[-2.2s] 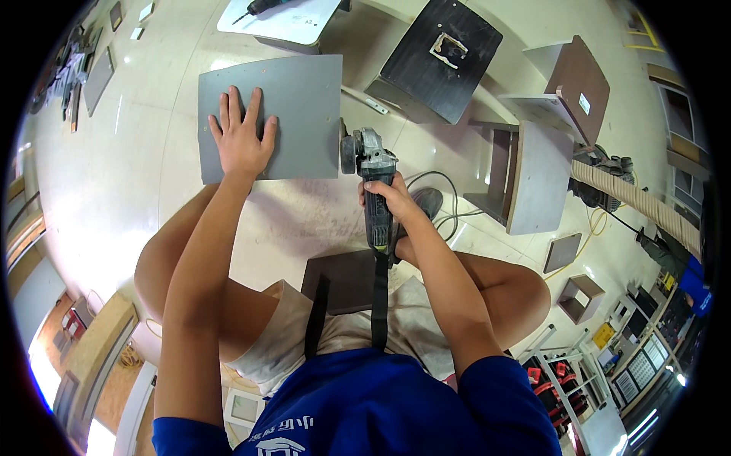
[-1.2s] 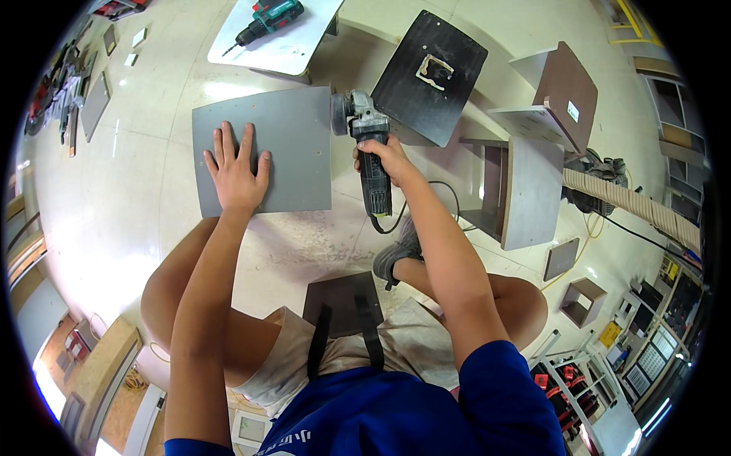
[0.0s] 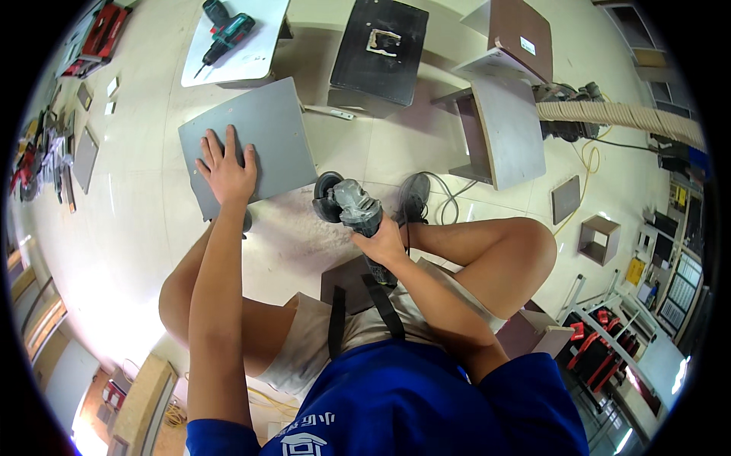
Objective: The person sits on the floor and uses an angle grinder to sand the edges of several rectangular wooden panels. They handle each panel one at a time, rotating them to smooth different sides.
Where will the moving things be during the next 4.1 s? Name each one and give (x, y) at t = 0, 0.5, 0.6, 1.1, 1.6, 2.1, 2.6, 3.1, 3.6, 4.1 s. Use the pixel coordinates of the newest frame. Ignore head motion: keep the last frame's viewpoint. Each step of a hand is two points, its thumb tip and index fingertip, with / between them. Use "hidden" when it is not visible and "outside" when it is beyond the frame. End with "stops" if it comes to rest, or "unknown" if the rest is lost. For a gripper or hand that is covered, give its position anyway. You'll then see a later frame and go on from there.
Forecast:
angle grinder: (363, 220) (365, 220) (366, 218) (370, 216) (377, 205) (364, 195) (381, 177) (375, 170) (357, 133) (344, 117)
right hand: (354, 234)/(363, 212) (355, 234)/(363, 214) (356, 233)/(364, 213) (360, 230)/(366, 216) (362, 214)/(365, 208) (354, 207)/(356, 198) (373, 194)/(376, 176) (368, 186)/(372, 169) (351, 153)/(356, 140) (338, 133)/(345, 124)

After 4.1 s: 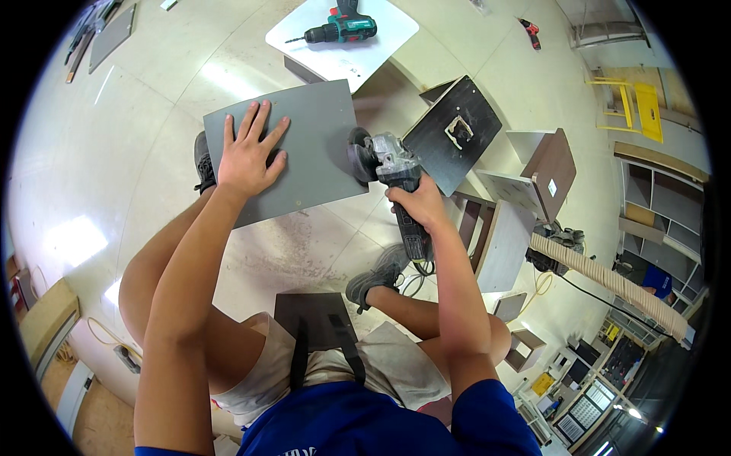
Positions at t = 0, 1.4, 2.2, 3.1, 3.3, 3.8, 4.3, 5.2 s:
angle grinder: (400, 180) (405, 198) (405, 242) (370, 224) (368, 223) (364, 222) (364, 230) (369, 226)
gray-topped wooden stool: (287, 150) (286, 150) (282, 153) (271, 161) (270, 161) (273, 161) (272, 167) hidden
left hand: (278, 153)/(286, 119) (279, 152)/(286, 119) (268, 154)/(265, 123) (255, 165)/(246, 136) (255, 166)/(245, 136) (258, 167)/(248, 137) (262, 166)/(252, 137) unknown
right hand: (389, 192)/(394, 185) (394, 208)/(397, 208) (392, 244)/(391, 242) (354, 231)/(358, 224) (353, 230)/(355, 225) (351, 228)/(352, 223) (354, 232)/(352, 226) (359, 229)/(358, 221)

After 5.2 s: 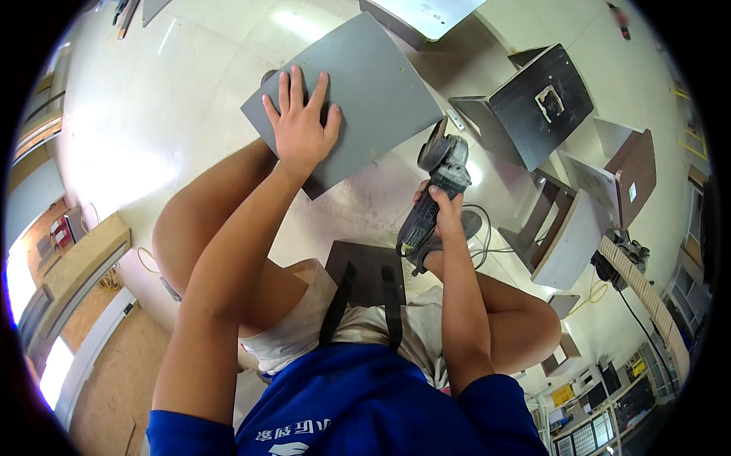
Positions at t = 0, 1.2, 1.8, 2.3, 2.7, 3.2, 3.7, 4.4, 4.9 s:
angle grinder: (441, 187) (444, 183) (439, 181) (433, 180) (433, 178) (438, 177) (457, 176) (451, 179) (439, 185)
right hand: (430, 188)/(430, 180) (433, 186)/(432, 179) (428, 184)/(427, 179) (421, 184)/(420, 180) (420, 181)/(419, 177) (427, 181)/(426, 176) (447, 181)/(445, 174) (439, 185)/(438, 178) (429, 190)/(428, 182)

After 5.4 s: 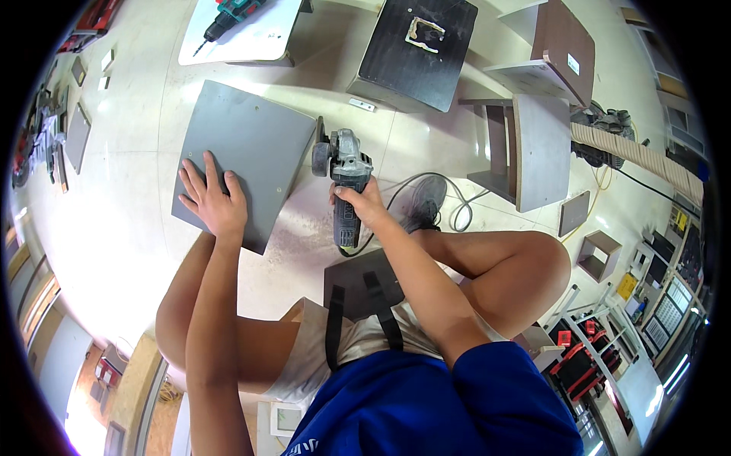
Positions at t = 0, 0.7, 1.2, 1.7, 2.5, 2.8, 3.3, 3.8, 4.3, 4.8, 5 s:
angle grinder: (348, 180) (342, 190) (341, 182) (344, 183) (370, 166) (374, 154) (389, 145) (390, 134) (385, 132) (382, 160) (372, 160)
right hand: (336, 191)/(337, 185) (330, 195)/(330, 188) (330, 193)/(330, 184) (333, 189)/(333, 179) (362, 175)/(357, 165) (369, 167)/(362, 155) (385, 160)/(377, 149) (387, 148)/(380, 136) (386, 149)/(379, 140) (373, 170)/(372, 164) (365, 171)/(363, 164)

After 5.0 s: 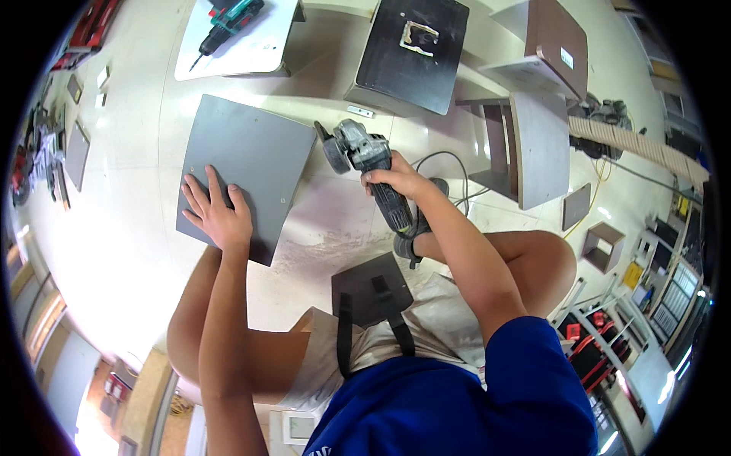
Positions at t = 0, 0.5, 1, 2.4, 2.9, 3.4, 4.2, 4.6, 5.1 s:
angle grinder: (373, 166) (362, 170) (366, 183) (373, 187) (375, 172) (388, 164) (387, 151) (382, 148) (388, 153)
right hand: (367, 177)/(364, 170) (354, 183)/(353, 177) (355, 191)/(354, 184) (366, 195)/(363, 187) (368, 184)/(363, 176) (382, 174)/(376, 165) (383, 165)/(377, 157) (378, 163)/(372, 153) (382, 169)/(378, 160)

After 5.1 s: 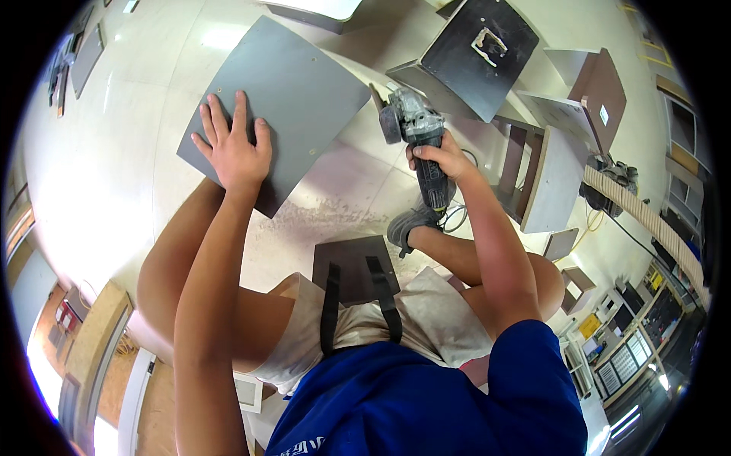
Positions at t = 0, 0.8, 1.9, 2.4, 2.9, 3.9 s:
angle grinder: (425, 140) (404, 165) (458, 188) (445, 186) (427, 208) (413, 213)
gray-topped wooden stool: (272, 111) (256, 118) (331, 134) (317, 148) (306, 157) hidden
left hand: (258, 121)/(241, 92) (250, 123)/(226, 101) (341, 190)/(322, 171) (368, 205)/(363, 145) (319, 179)/(320, 143) unknown
right hand: (415, 153)/(411, 144) (392, 166)/(393, 161) (451, 188)/(448, 177) (438, 186)/(434, 177) (419, 210)/(415, 204) (402, 215)/(401, 211)

